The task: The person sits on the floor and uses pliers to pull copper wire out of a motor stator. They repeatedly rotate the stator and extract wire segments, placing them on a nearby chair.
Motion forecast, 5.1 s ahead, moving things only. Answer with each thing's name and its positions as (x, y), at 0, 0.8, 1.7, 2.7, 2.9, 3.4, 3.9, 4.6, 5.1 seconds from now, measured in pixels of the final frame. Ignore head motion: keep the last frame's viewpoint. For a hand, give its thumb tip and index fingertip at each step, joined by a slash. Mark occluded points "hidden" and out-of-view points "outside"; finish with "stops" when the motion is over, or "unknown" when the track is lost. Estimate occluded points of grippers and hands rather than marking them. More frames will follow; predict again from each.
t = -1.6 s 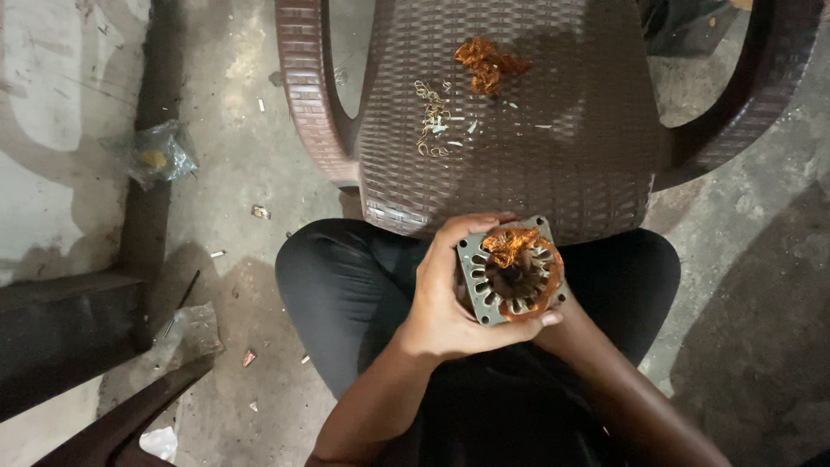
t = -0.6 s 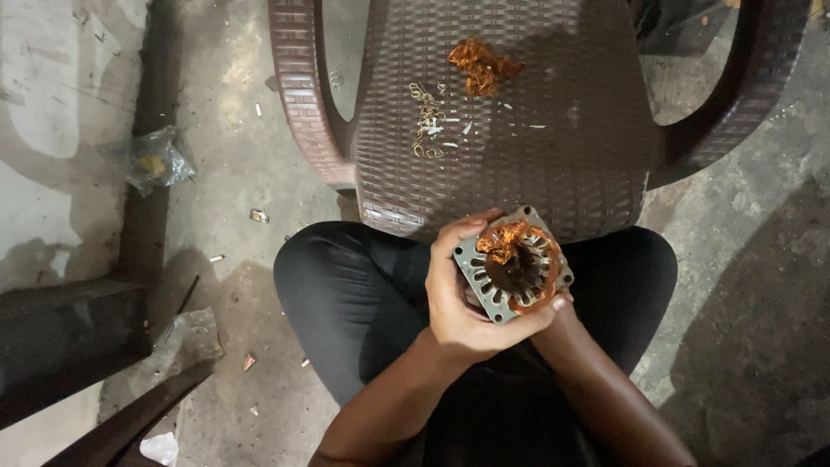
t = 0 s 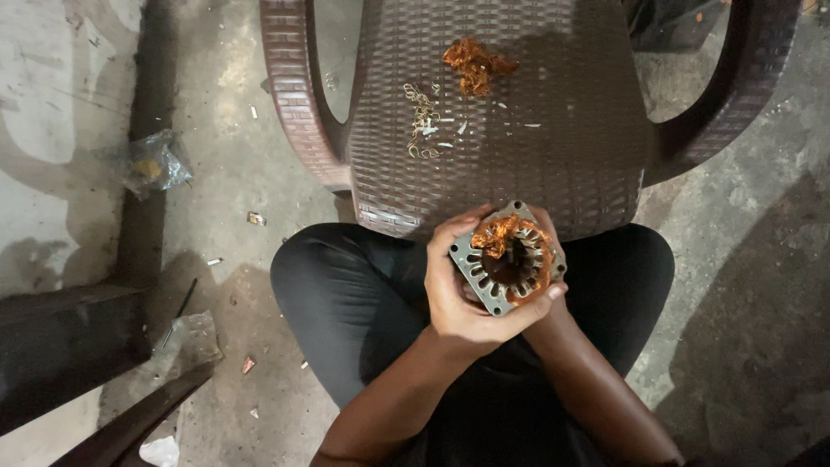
square metal motor stator with copper windings: (507, 259) (507, 255) (499, 293) (483, 267) (473, 262) (483, 280) (500, 297) (497, 317) (493, 310)
long-nose pliers: hidden hidden hidden hidden (536, 258) (589, 242) (592, 239) (594, 269) (544, 290)
left hand: (554, 295)/(470, 220) (546, 294)/(482, 213) (510, 355)/(499, 249) (505, 331)/(479, 223) (505, 325)/(458, 213) (508, 333)/(471, 230) (518, 349)/(506, 248) (502, 380)/(514, 270) (502, 369)/(511, 263)
right hand: (510, 235)/(504, 219) (498, 241)/(499, 220) (511, 255)/(530, 250) (509, 285)/(519, 238) (520, 276)/(521, 232) (587, 269)/(584, 221) (615, 270)/(610, 206) (624, 249)/(612, 225) (601, 266)/(616, 251)

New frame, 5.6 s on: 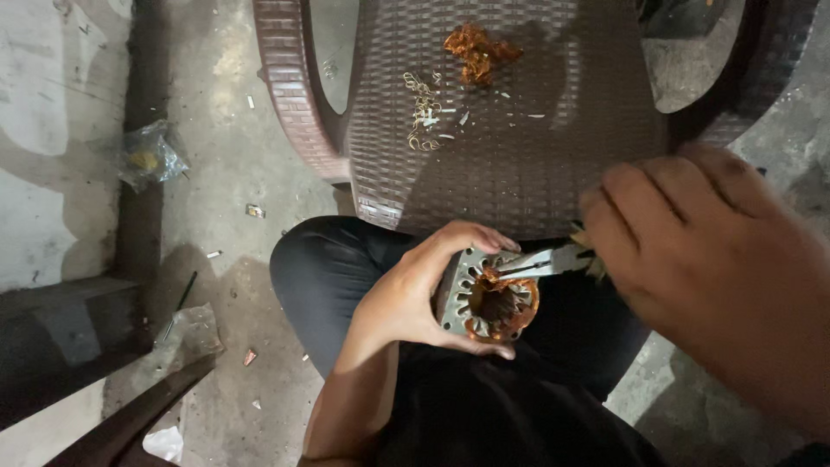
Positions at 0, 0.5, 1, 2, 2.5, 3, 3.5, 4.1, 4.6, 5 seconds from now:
square metal motor stator with copper windings: (489, 294) (484, 260) (496, 253) (496, 258) (497, 248) (491, 242) (492, 243) (488, 261) (491, 287) (492, 302)
long-nose pliers: (571, 258) (601, 243) hidden hidden hidden hidden hidden hidden hidden hidden
left hand: (501, 355)/(496, 244) (513, 324)/(467, 217) (532, 308)/(471, 209) (546, 309)/(461, 224) (549, 289)/(456, 222) (543, 286)/(452, 216) (541, 289)/(460, 204) (534, 305)/(459, 211) (525, 342)/(478, 231) (516, 371)/(492, 245)
right hand: (617, 250)/(617, 200) (606, 280)/(599, 252) (476, 302)/(462, 276) (472, 298)/(465, 275) (469, 278)/(464, 255) (470, 258)/(470, 234) (466, 248)/(473, 223) (476, 244)/(460, 221) (499, 246)/(472, 244) (494, 268)/(477, 249)

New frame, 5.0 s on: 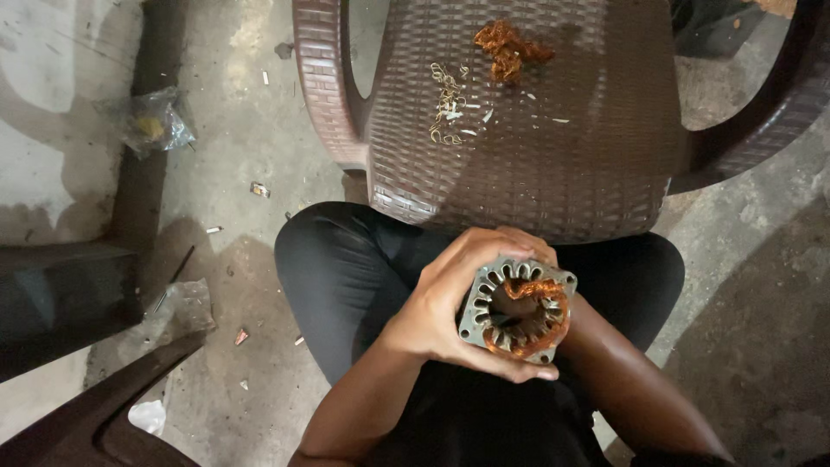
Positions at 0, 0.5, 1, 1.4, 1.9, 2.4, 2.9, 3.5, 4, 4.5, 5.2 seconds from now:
square metal motor stator with copper windings: (516, 310) (515, 320) (512, 290) (511, 269) (501, 262) (498, 255) (511, 263) (515, 299) (523, 318) (513, 332) (510, 297)
left hand: (535, 381)/(523, 252) (526, 393)/(525, 266) (546, 355)/(499, 235) (567, 323)/(482, 225) (563, 304)/(462, 227) (563, 288)/(456, 221) (568, 295)/(477, 227) (546, 363)/(510, 243) (543, 398)/(526, 258) (514, 407)/(526, 276) (534, 358)/(509, 241)
right hand: (505, 271)/(489, 251) (540, 276)/(502, 249) (466, 285)/(478, 235) (531, 239)/(481, 220) (534, 234)/(494, 216) (492, 243)/(490, 217) (493, 253)/(500, 236) (503, 264)/(520, 259) (518, 255)/(533, 244) (511, 289)/(523, 279) (496, 307)/(488, 262)

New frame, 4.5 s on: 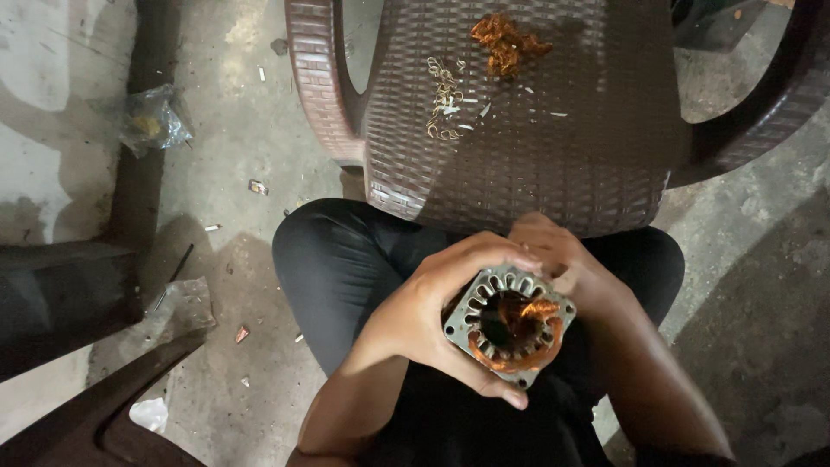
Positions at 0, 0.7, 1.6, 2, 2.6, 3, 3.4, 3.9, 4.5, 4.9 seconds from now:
square metal motor stator with copper windings: (510, 326) (506, 291) (512, 299) (505, 305) (508, 301) (501, 287) (506, 277) (528, 276) (525, 267) (534, 276)
long-nose pliers: hidden hidden (544, 339) (540, 347) (548, 336) (624, 274) hidden hidden hidden hidden
left hand: (511, 401)/(523, 269) (531, 352)/(505, 234) (530, 329)/(529, 249) (517, 350)/(526, 253) (530, 363)/(533, 248) (525, 351)/(505, 233) (542, 345)/(500, 230) (598, 322)/(558, 281) (581, 304)/(510, 241) (571, 329)/(517, 225)
right hand: (509, 284)/(521, 273) (494, 302)/(486, 257) (547, 347)/(534, 279) (549, 383)/(525, 294) (560, 360)/(524, 287) (635, 314)/(602, 269) (531, 333)/(514, 296) (502, 274)/(506, 232) (499, 300)/(499, 264) (503, 291)/(505, 253)

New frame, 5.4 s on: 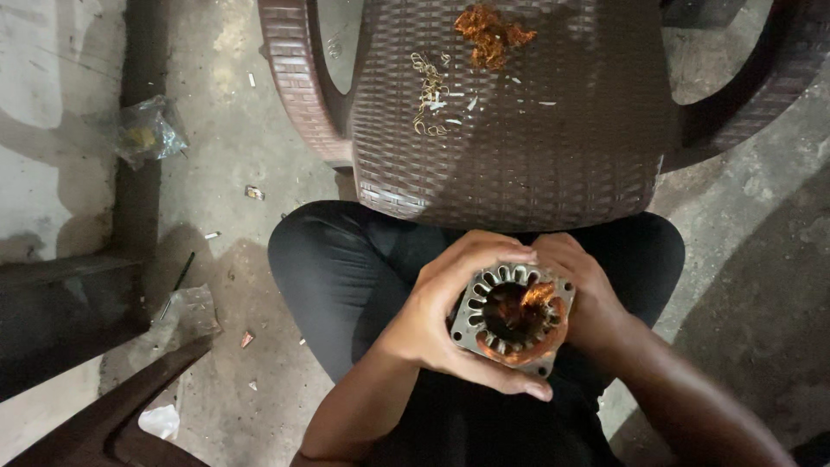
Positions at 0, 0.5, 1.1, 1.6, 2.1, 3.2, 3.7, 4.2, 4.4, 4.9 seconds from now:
square metal motor stator with copper windings: (514, 318) (513, 287) (528, 296) (540, 308) (543, 324) (537, 313) (512, 272) (501, 275) (504, 271) (477, 258)
long-nose pliers: hidden hidden (600, 363) (618, 370) (625, 381) (620, 357) (571, 326) (566, 321) (575, 314) (568, 312)
left hand: (531, 389)/(520, 257) (558, 348)/(503, 241) (532, 330)/(522, 319) (535, 346)/(552, 334) (537, 348)/(567, 357) (533, 406)/(552, 278) (400, 275)/(519, 221) (404, 282)/(496, 231) (405, 273)/(498, 230) (347, 295)/(447, 217)
right hand: (512, 304)/(520, 282) (505, 327)/(498, 260) (616, 410)/(572, 363) (633, 405)/(615, 369) (659, 420)/(627, 404) (618, 402)/(623, 380) (563, 361)/(581, 377) (560, 348)/(569, 350) (557, 331)/(568, 323) (565, 367)/(547, 339)

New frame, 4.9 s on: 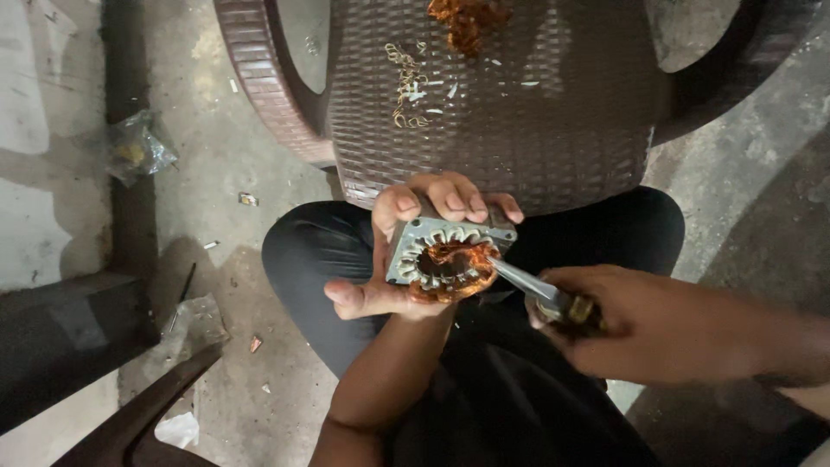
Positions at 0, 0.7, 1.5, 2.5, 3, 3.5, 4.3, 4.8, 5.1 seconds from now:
square metal motor stator with copper windings: (449, 256) (455, 223) (533, 197) (468, 210) (493, 227) (494, 213) (500, 235) (473, 219) (485, 230)
long-nose pliers: (555, 301) (611, 245) (622, 176) (564, 291) (548, 266) (538, 269) (524, 302) (506, 311) (506, 315)
left hand: (321, 302)/(410, 217) (332, 291)/(416, 182) (426, 234)/(463, 138) (454, 227)/(454, 168) (508, 253)/(478, 183) (481, 226)/(487, 170) (479, 239)/(502, 209) (418, 209)/(459, 190) (427, 240)/(466, 208)
right hand: (553, 357)/(536, 329) (585, 283)/(570, 249) (590, 216)/(555, 181) (581, 343)/(560, 269) (573, 318)/(569, 244) (549, 302)/(541, 248) (545, 323)/(505, 309) (539, 347)/(490, 314) (526, 334)/(477, 318)

